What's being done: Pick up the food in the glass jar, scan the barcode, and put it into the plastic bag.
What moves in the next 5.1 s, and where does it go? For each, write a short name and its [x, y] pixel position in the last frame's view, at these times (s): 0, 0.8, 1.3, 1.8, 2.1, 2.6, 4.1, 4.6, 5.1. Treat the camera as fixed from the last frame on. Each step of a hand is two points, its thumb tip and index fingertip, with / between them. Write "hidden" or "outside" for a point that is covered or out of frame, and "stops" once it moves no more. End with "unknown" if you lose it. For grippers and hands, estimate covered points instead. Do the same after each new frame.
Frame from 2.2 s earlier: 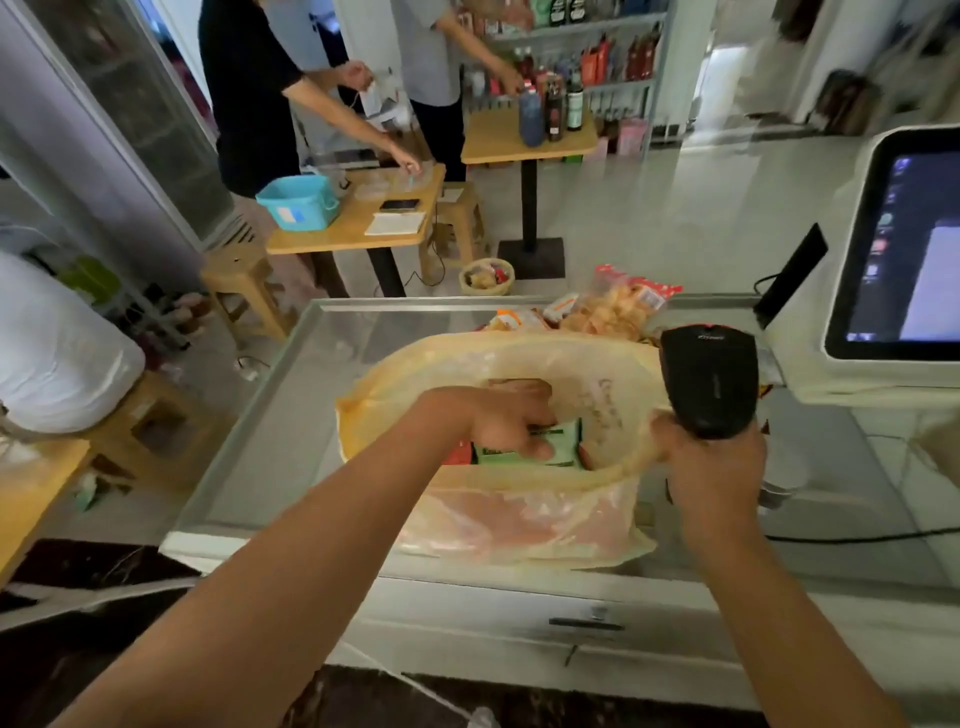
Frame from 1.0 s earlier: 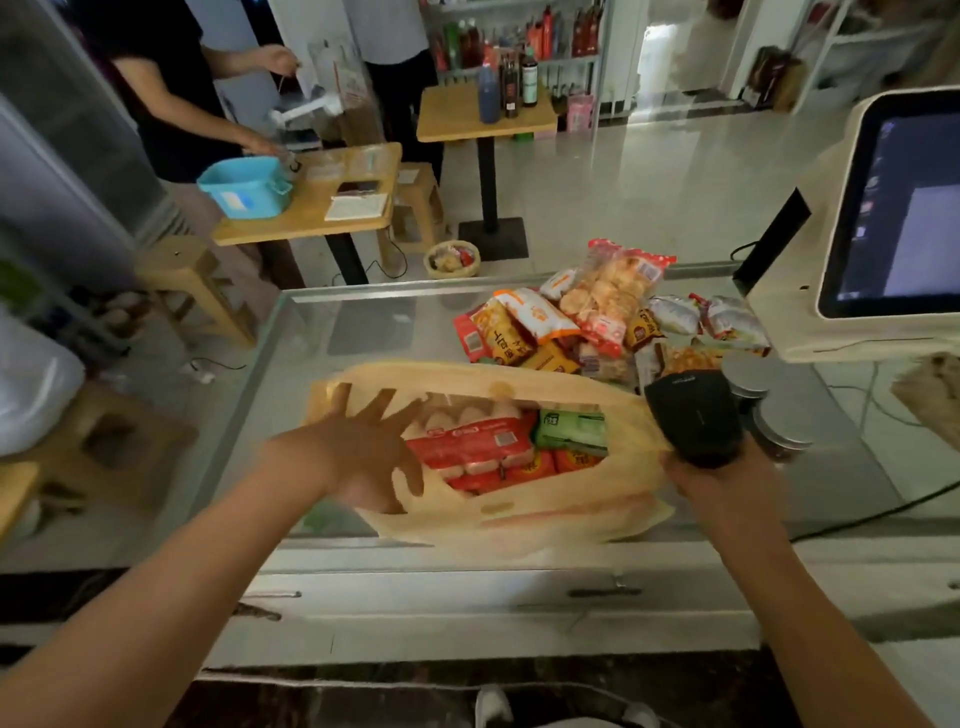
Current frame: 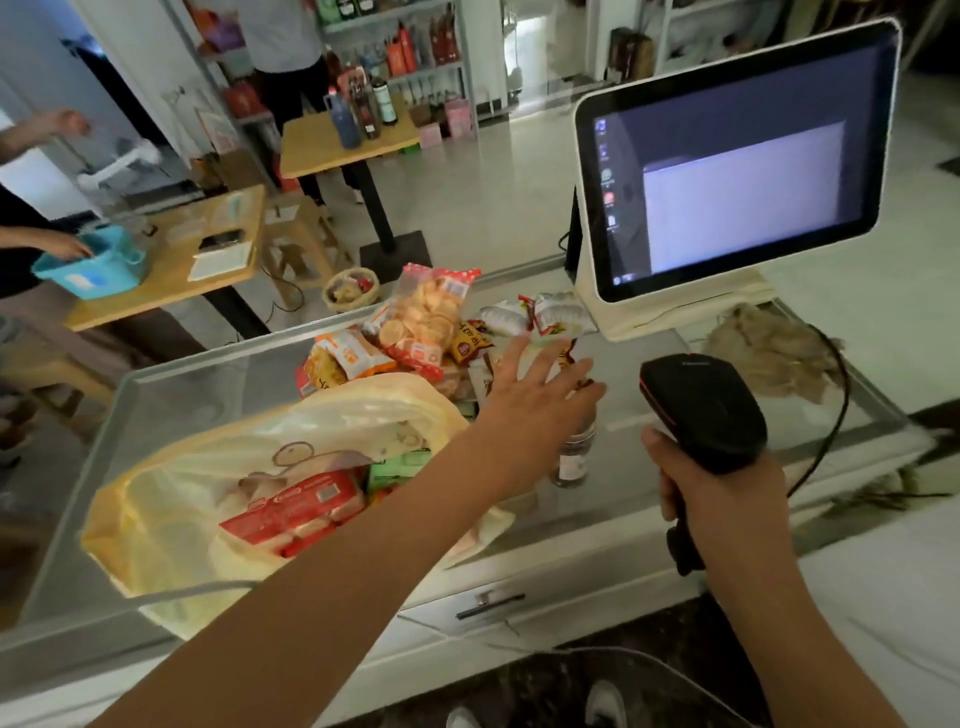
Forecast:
black barcode scanner: [703, 414] [564, 388] [368, 515] [411, 523] [436, 506] [455, 471] [462, 421] [489, 413] [474, 377]
yellow plastic bag: [278, 503] [278, 503] [278, 503] [278, 503] [278, 503] [278, 503] [264, 529] [276, 542] [312, 517]
clear jar with silver lid and white label: [571, 447] [379, 337] [245, 341] [300, 339] [324, 317] [324, 314] [443, 490] [430, 490] [365, 511]
left hand: [553, 443]/[601, 381] [308, 268]/[385, 264] [163, 276]/[247, 267] [270, 273]/[302, 266] [304, 254]/[319, 238] [308, 253]/[317, 238] [448, 511]/[445, 453] [433, 494]/[433, 439] [193, 538]/[182, 545]
right hand: [653, 427]/[669, 481] [483, 438]/[509, 384] [298, 605]/[343, 583] [344, 606]/[377, 578] [365, 588]/[404, 548] [388, 542]/[427, 505] [420, 468]/[444, 428] [451, 464]/[474, 426] [447, 427]/[459, 396]

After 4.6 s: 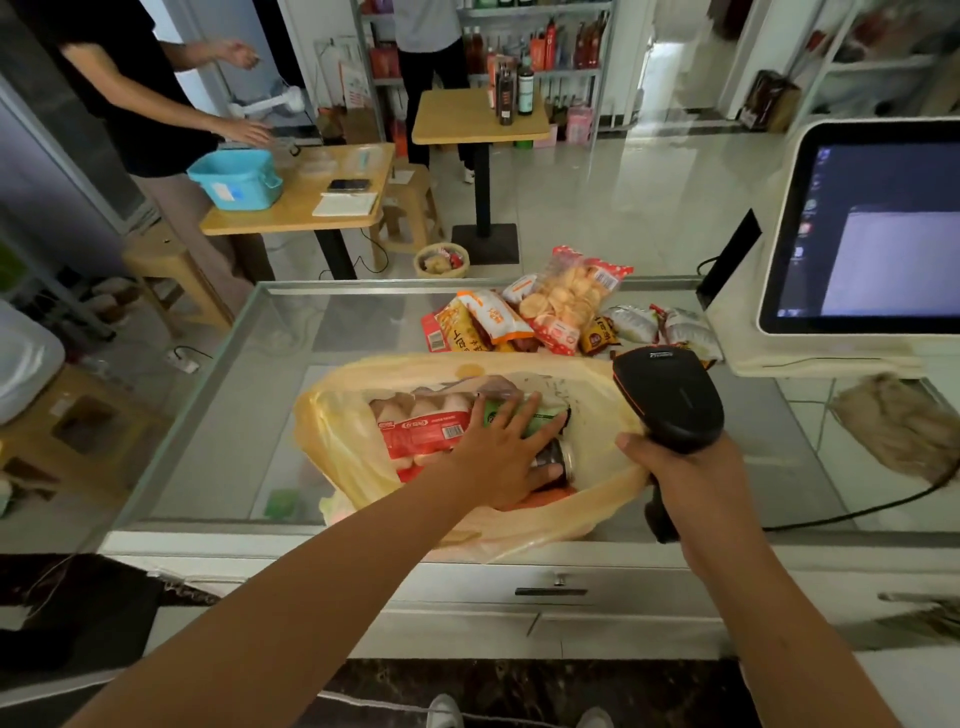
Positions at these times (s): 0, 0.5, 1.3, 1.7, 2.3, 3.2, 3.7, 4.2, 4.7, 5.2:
black barcode scanner: [669, 399] [656, 362] [693, 349] [717, 393] [840, 433] [835, 324] [833, 297] [780, 366] [781, 386] [775, 388]
yellow plastic bag: [468, 455] [475, 447] [472, 434] [495, 457] [506, 471] stops
clear jar with silver lid and white label: [546, 461] [506, 456] stops
clear jar with silver lid and white label: hidden hidden hidden hidden [701, 402] [573, 180] [516, 195] [617, 165] [647, 168] [639, 176]
left hand: [556, 465]/[561, 414] [343, 437]/[336, 438] [389, 507]/[407, 465] [477, 423]/[488, 401] [705, 398]/[699, 331] [576, 101]/[597, 140] [489, 118]/[547, 142] [663, 74]/[651, 98] [696, 73]/[682, 94] [707, 71]/[657, 81]
right hand: [620, 436]/[644, 409] [614, 402]/[631, 377] [651, 389]/[666, 370] [668, 414]/[685, 414] [782, 449]/[796, 477] [742, 353]/[766, 399] [697, 337]/[747, 430] [666, 411]/[707, 416] [681, 436]/[716, 444] [682, 437]/[712, 432]

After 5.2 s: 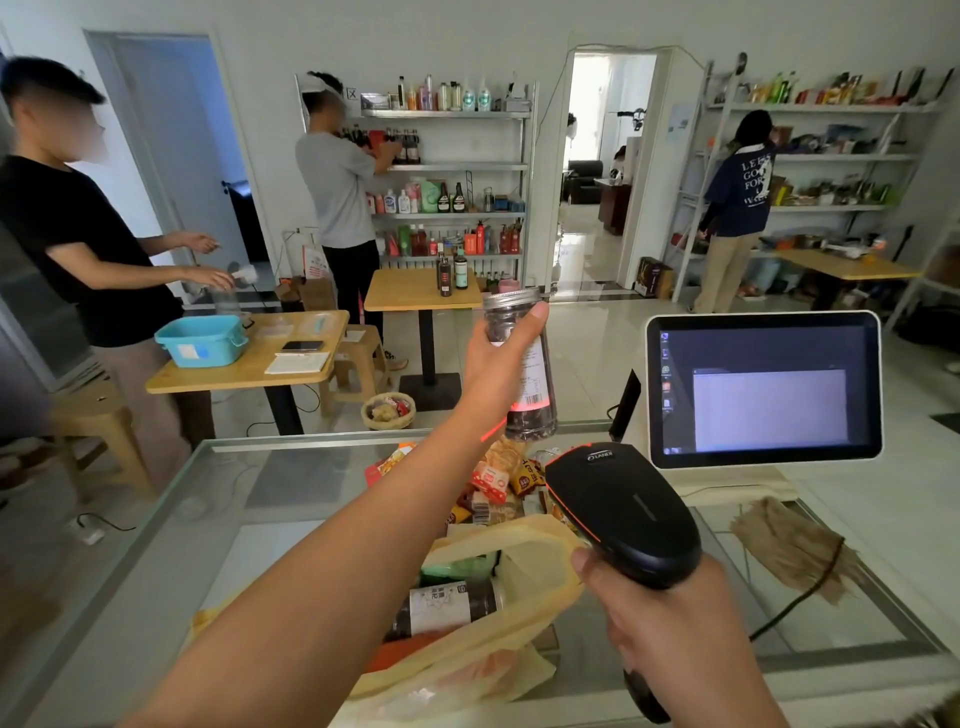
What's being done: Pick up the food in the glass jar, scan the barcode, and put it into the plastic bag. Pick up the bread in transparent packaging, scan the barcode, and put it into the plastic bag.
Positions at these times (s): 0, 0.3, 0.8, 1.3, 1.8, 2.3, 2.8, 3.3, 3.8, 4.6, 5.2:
black barcode scanner: [624, 515] [619, 503] [559, 515] [582, 478] [583, 480] [586, 480] [589, 467] [567, 450] [570, 364] [587, 491] [602, 496]
yellow plastic bag: [435, 623] [435, 623] [430, 629] [439, 603] [430, 612] [431, 617] [429, 620] [414, 601] [418, 537] [451, 602] [470, 585]
clear jar with silver lid and white label: [521, 365] [508, 377] [368, 572] [376, 551] [362, 597] [360, 616] [345, 628] hidden hidden hidden hidden
left hand: [551, 307]/[529, 304] [532, 325]/[517, 324] [392, 565]/[400, 514] [395, 578]/[389, 519] [374, 630]/[385, 552] [393, 632]/[392, 560] [319, 623]/[344, 601] [207, 546]/[227, 548] [205, 409]/[228, 403] [385, 714]/[426, 612] [439, 670]/[474, 632]
right hand: [567, 561]/[589, 555] [564, 547]/[583, 550] [526, 548]/[547, 519] [547, 512]/[567, 485] [552, 516]/[565, 488] [553, 516]/[569, 492] [552, 504]/[566, 479] [537, 482]/[552, 454] [528, 400]/[547, 374] [550, 528]/[571, 506] [569, 525]/[591, 500]

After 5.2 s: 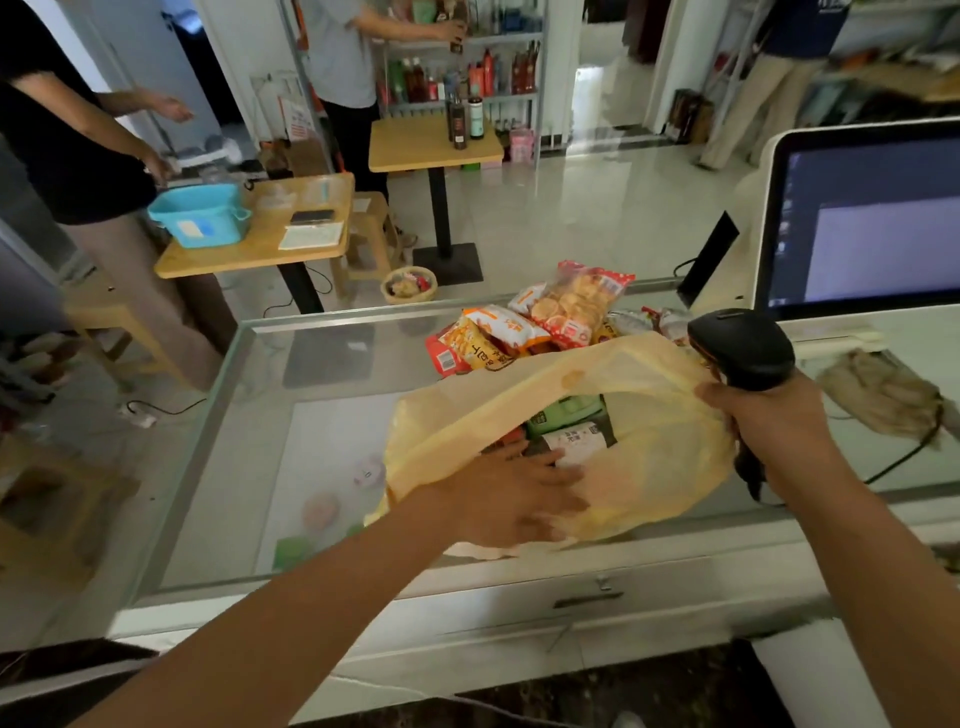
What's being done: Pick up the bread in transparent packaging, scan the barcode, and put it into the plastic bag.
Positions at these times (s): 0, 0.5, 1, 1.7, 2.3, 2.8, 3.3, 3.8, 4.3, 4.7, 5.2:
black barcode scanner: [742, 351] [734, 327] [762, 334] [917, 239] [943, 251] [722, 365] [714, 374] [731, 374] [751, 348] [735, 323] [743, 283]
yellow plastic bag: [555, 447] [537, 438] [522, 453] [522, 453] [522, 453] [522, 453] [522, 453] [522, 453] [522, 453] [540, 442] [539, 426]
bread in clear packet with red ends: [579, 303] [579, 303] [603, 291] [758, 274] [797, 246] [625, 221] [630, 218] [646, 213] [602, 203] [659, 276] [618, 356]
left hand: [558, 526]/[585, 491] [535, 302]/[546, 321] [616, 309]/[577, 250] [724, 310]/[753, 221] [764, 228]/[755, 253] [603, 220]/[577, 209] [603, 215]/[576, 207] [607, 217]/[580, 210] [550, 227]/[529, 206] [565, 340]/[558, 273] [559, 395]/[574, 340]
right hand: [701, 385]/[723, 358] [701, 357]/[712, 344] [733, 349]/[735, 366] [861, 246]/[867, 241] [825, 281]/[876, 249] [684, 395]/[695, 363] [687, 379]/[698, 368] [690, 395]/[737, 381] [709, 394]/[721, 368] [699, 369]/[710, 344] [704, 325]/[712, 297]

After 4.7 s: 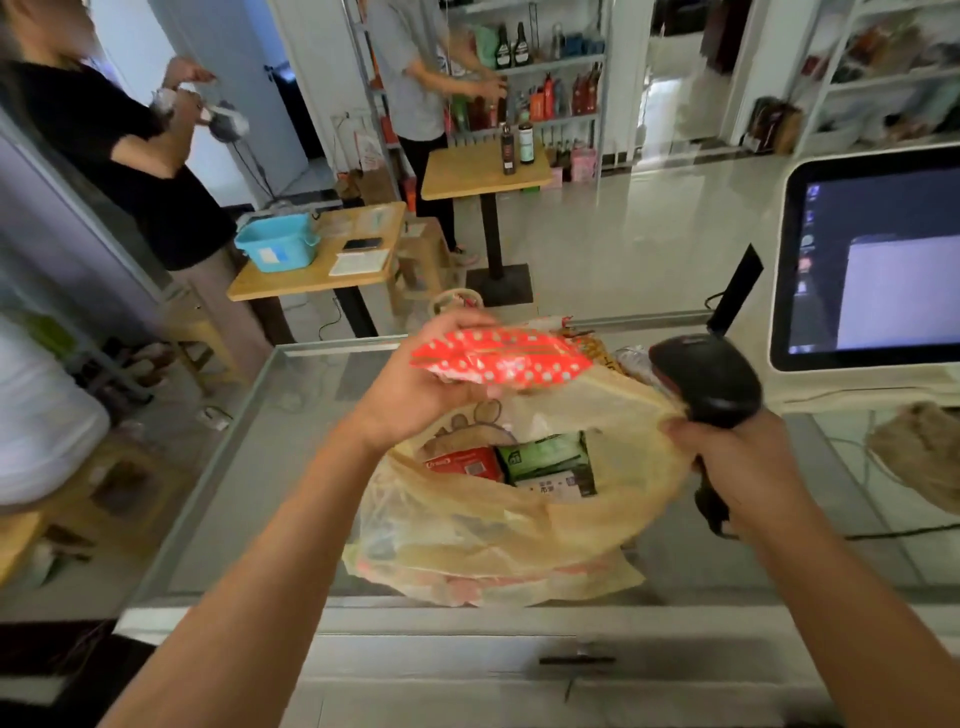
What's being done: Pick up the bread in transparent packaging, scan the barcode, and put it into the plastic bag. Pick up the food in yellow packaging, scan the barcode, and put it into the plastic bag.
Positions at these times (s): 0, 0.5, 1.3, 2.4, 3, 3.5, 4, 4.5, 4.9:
black barcode scanner: [706, 381] [707, 339] [671, 357] [699, 311] [664, 348] [665, 364] [743, 432] [846, 439] [876, 388]
yellow plastic bag: [518, 488] [513, 472] [504, 503] [496, 463] [499, 491] [496, 477] [510, 490] stops
bread in clear packet with red ends: [499, 359] [528, 422] [459, 458] stops
yellow snack packet: hidden hidden hidden [669, 423] [669, 423] [669, 423] [669, 423] [707, 431] [709, 338]
left hand: [503, 395]/[494, 327] [525, 444]/[544, 387] [366, 454]/[291, 420] [383, 347]/[361, 315] [495, 652]/[507, 521] [508, 511]/[515, 483] [589, 353]/[622, 344] [695, 449]/[691, 406] [698, 309]/[705, 336]
right hand: [664, 429]/[680, 402] [662, 384]/[675, 353] [638, 406]/[648, 380] [646, 346]/[666, 324] [624, 386]/[643, 356] [632, 405]/[646, 372] [701, 453]/[715, 452] [800, 451]/[810, 460] [819, 410]/[837, 438]

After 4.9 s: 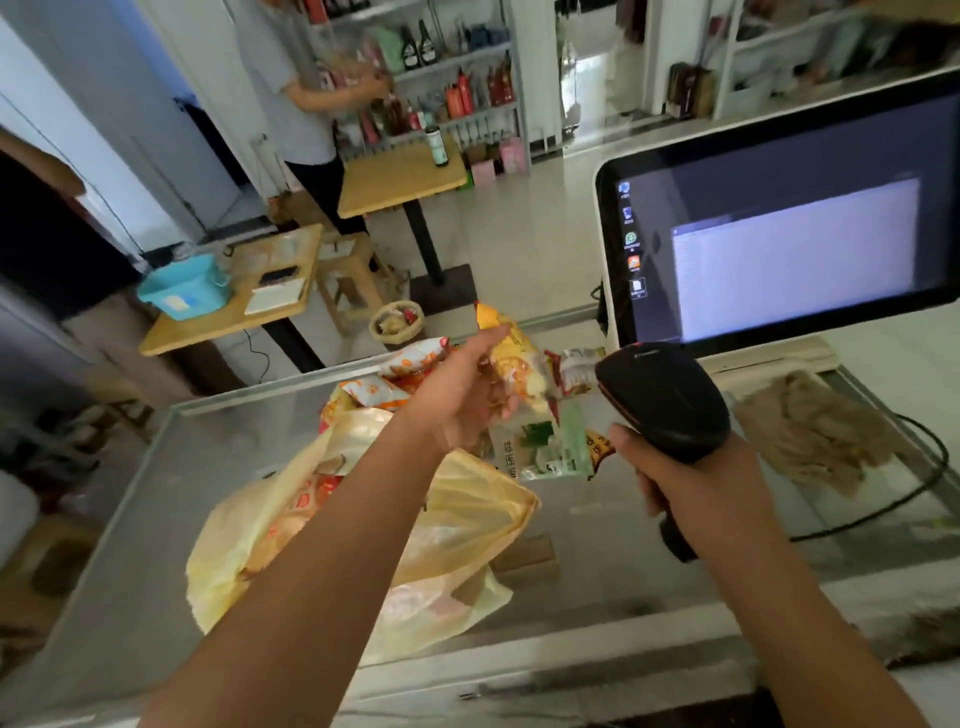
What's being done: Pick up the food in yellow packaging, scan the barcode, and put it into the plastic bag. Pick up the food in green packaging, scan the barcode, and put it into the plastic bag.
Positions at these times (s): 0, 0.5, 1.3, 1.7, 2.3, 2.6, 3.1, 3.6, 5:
black barcode scanner: [663, 402] [627, 455] [613, 475] [616, 471] [545, 443] [491, 436] [488, 384] [507, 384] [668, 483]
yellow plastic bag: [360, 540] [360, 540] [360, 540] [360, 540] [360, 540] [364, 552] [337, 539] [327, 537] [341, 546]
yellow snack packet: [518, 365] [474, 372] [469, 335] [467, 334] [294, 390] [297, 442] [401, 468] [394, 486] [387, 482]
pale green and white flat packet: [543, 446] [543, 446] [543, 446] [543, 446] [543, 446] hidden hidden hidden [534, 425]
left hand: [515, 332]/[529, 357] [458, 320]/[485, 328] [451, 321]/[452, 295] [449, 322]/[450, 298] [260, 343]/[285, 330] [311, 451]/[303, 429] [390, 481]/[416, 438] [413, 514]/[415, 457] [577, 477]/[558, 434]
right hand: [614, 433]/[635, 459] [573, 498]/[610, 497] [538, 520]/[566, 519] [540, 521]/[569, 508] [500, 479]/[520, 458] [463, 478]/[476, 437] [453, 434]/[464, 394] [472, 437]/[481, 410] [633, 503]/[643, 507]

